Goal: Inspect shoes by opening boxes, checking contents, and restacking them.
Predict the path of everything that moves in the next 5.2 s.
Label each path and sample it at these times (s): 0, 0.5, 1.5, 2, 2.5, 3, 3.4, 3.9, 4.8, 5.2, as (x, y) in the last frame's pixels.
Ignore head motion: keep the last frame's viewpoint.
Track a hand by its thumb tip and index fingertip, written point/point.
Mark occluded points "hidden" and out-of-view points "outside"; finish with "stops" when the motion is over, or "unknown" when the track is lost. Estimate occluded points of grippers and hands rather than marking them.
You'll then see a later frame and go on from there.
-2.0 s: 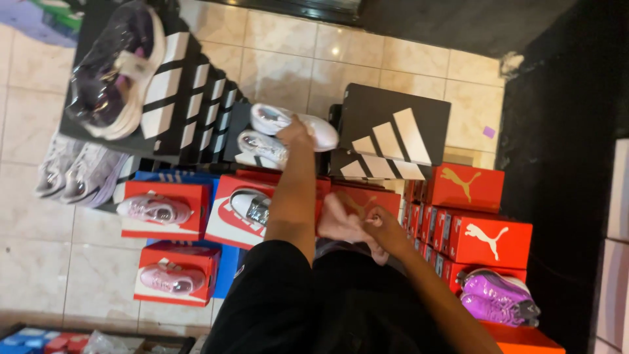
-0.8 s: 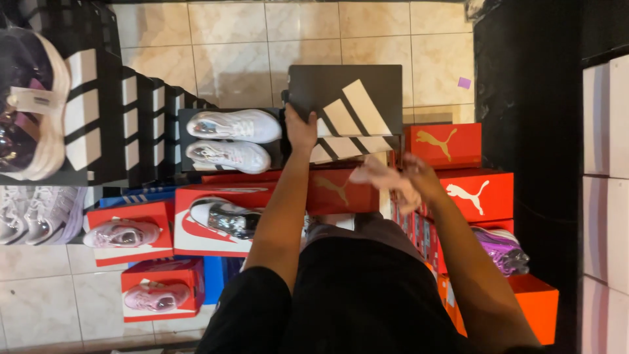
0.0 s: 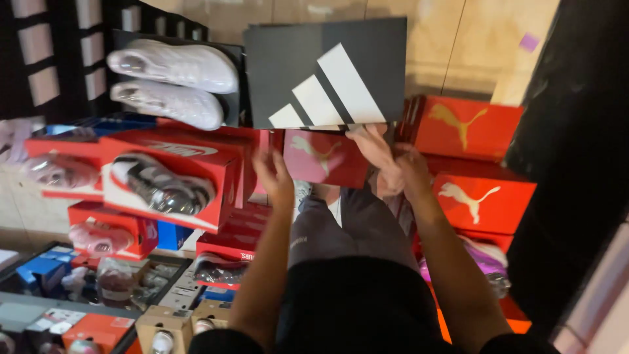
pink cloth: (378, 155) (357, 169) (370, 269) (349, 94) (362, 100) (339, 127) (312, 78) (301, 35) (239, 79) (337, 28)
red Puma shoebox: (325, 157) (333, 157) (313, 248) (274, 78) (270, 79) (260, 102) (262, 89) (274, 90) (286, 91) (276, 84)
left hand: (281, 152)/(269, 142) (320, 167)/(304, 149) (248, 278)/(216, 253) (183, 112)/(170, 95) (105, 125)/(173, 113) (172, 110)/(150, 80) (180, 95)/(156, 67) (182, 91)/(160, 71) (178, 87)/(166, 58) (174, 80)/(162, 58)
right hand: (395, 154)/(396, 142) (362, 180)/(371, 167) (404, 294)/(396, 268) (384, 116)/(375, 104) (379, 121)/(376, 117) (406, 113)/(404, 93) (271, 101)/(274, 54) (260, 61)/(237, 13) (238, 107)/(206, 72) (301, 60)/(287, 8)

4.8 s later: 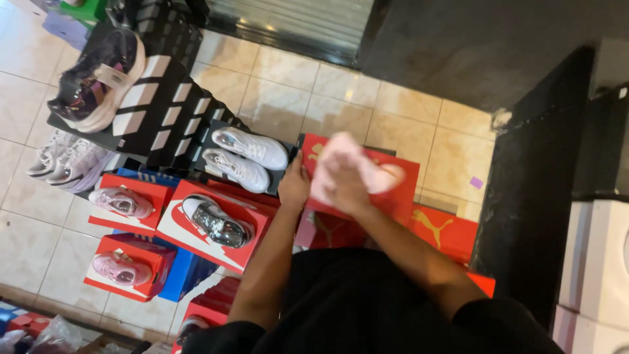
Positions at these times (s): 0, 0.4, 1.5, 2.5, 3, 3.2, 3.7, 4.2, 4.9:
pink cloth: (346, 169) (395, 159) (407, 181) (356, 214) (369, 219) (329, 208) (344, 224) (298, 199) (293, 198)
red Puma shoebox: (359, 182) (355, 177) (356, 173) (361, 170) (359, 173) (361, 173) (364, 167) (366, 171) (366, 176)
left hand: (303, 167)/(300, 152) (306, 162)/(297, 151) (310, 157)/(300, 154) (313, 157)/(303, 155) (314, 159)/(302, 155) (315, 160)/(304, 156) (323, 191)/(317, 168) (286, 191)/(280, 182) (297, 182)/(293, 183)
right hand: (339, 183)/(332, 163) (372, 169)/(372, 145) (429, 171)/(411, 168) (367, 199)/(360, 208) (360, 223)/(365, 217) (310, 236)/(303, 221) (355, 219)/(341, 223) (383, 188)/(398, 160) (382, 192)/(397, 165)

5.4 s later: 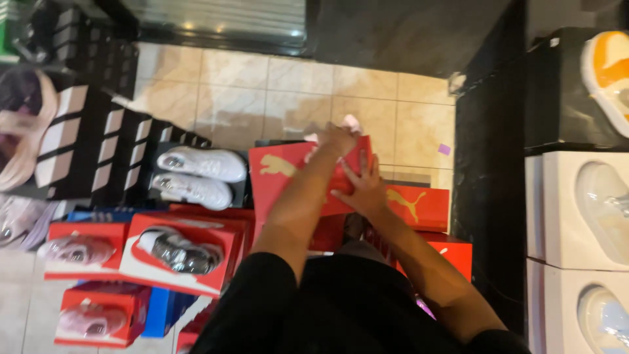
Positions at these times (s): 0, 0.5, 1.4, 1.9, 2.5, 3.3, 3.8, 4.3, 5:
pink cloth: (336, 134) (271, 139) (371, 179) (415, 131) (277, 109) (324, 74) (327, 81) (403, 215) (390, 189)
red Puma shoebox: (313, 180) (316, 178) (310, 177) (315, 170) (320, 153) (305, 154) (307, 157) (315, 161) (314, 173)
left hand: (357, 131)/(347, 131) (291, 146)/(284, 138) (263, 198)/(246, 188) (236, 140)/(226, 130) (216, 74)/(227, 65) (201, 87)/(213, 80) (202, 94)/(212, 83) (242, 193)/(251, 172) (281, 191)/(271, 191)
right hand: (334, 193)/(343, 163) (332, 192)/(341, 161) (366, 170)/(369, 165) (419, 120)/(414, 119) (284, 114)/(282, 103) (318, 83)/(327, 79) (324, 97)/(324, 91) (400, 205)/(398, 212) (369, 165)/(372, 170)

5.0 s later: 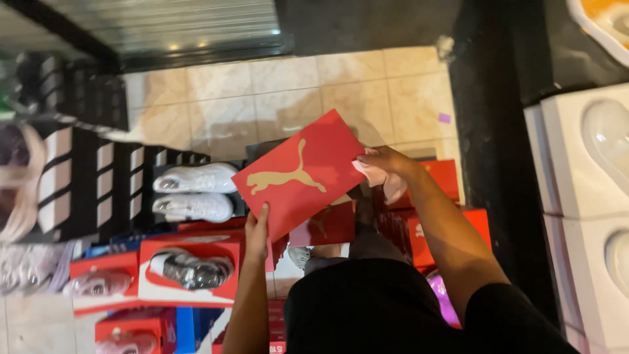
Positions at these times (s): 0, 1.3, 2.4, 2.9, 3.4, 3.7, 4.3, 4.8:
pink cloth: (380, 175) (480, 211) (417, 217) (390, 231) (382, 224) (380, 222) (425, 238) (394, 166)
red Puma shoebox: (301, 174) (436, 190) (374, 175) stops
red Puma shoebox: (324, 225) (324, 225) (324, 225) (359, 218) (356, 217) (355, 207) (352, 218) (327, 143)
left hand: (270, 199)/(264, 200) (420, 190)/(402, 188) (364, 225)/(359, 225) (337, 220)/(329, 216) (335, 218)/(327, 219) (334, 215)/(325, 214) (310, 246)/(286, 233) (284, 168)/(261, 163)
right hand: (355, 156)/(360, 160) (483, 208)/(478, 207) (409, 207)/(405, 205) (384, 221)/(391, 214) (377, 213)/(384, 209) (371, 213)/(378, 209) (414, 216)/(413, 208) (384, 149)/(383, 142)

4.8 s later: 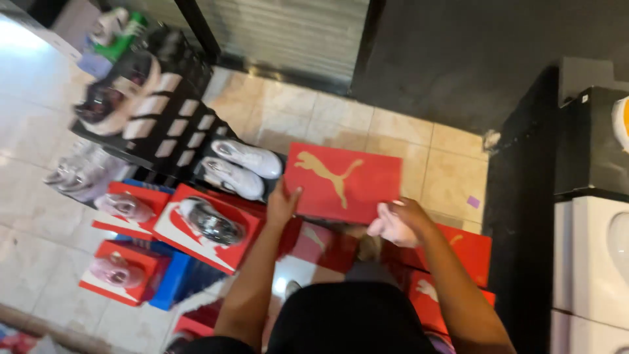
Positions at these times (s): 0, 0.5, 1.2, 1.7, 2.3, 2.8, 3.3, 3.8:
pink cloth: (391, 225) (345, 178) (334, 169) (345, 171) (341, 159) (346, 152) (310, 148) (357, 174)
left hand: (301, 186)/(285, 176) (283, 180)/(280, 180) (284, 180)/(286, 183) (284, 178)/(286, 181) (285, 177)/(287, 181) (283, 177)/(285, 179) (288, 177)/(288, 180) (289, 176)/(288, 178)
right hand: (387, 207)/(389, 203) (346, 183)/(348, 160) (317, 166)/(320, 148) (329, 171)/(327, 150) (325, 149)/(341, 159) (325, 150)/(327, 159) (288, 144)/(300, 151) (340, 178)/(341, 165)

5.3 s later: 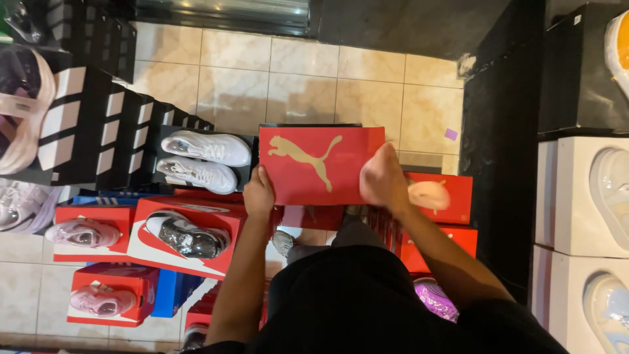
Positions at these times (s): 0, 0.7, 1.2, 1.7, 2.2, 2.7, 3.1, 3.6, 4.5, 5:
pink cloth: (398, 184) (381, 213) (334, 205) (270, 218) (299, 213) (258, 186) (258, 207) (250, 184) (319, 66) (276, 68)
red Puma shoebox: (322, 165) (323, 173) (321, 165) (316, 165) (310, 168) (323, 159) (327, 163) (323, 166) (318, 141) (316, 136)
left hand: (262, 167)/(261, 165) (262, 173)/(259, 164) (261, 173)/(258, 165) (256, 174)/(254, 165) (306, 237)/(294, 228) (256, 175)/(264, 178) (259, 190)/(268, 195) (262, 173)/(258, 172) (340, 85)/(331, 69) (299, 71)/(277, 57)
right hand: (364, 172)/(373, 152) (398, 198)/(398, 205) (357, 195)/(357, 188) (262, 193)/(274, 197) (304, 196)/(292, 198) (348, 165)/(360, 135) (350, 169)/(362, 139) (347, 169)/(360, 138) (367, 116)/(375, 92) (366, 115)/(372, 93)

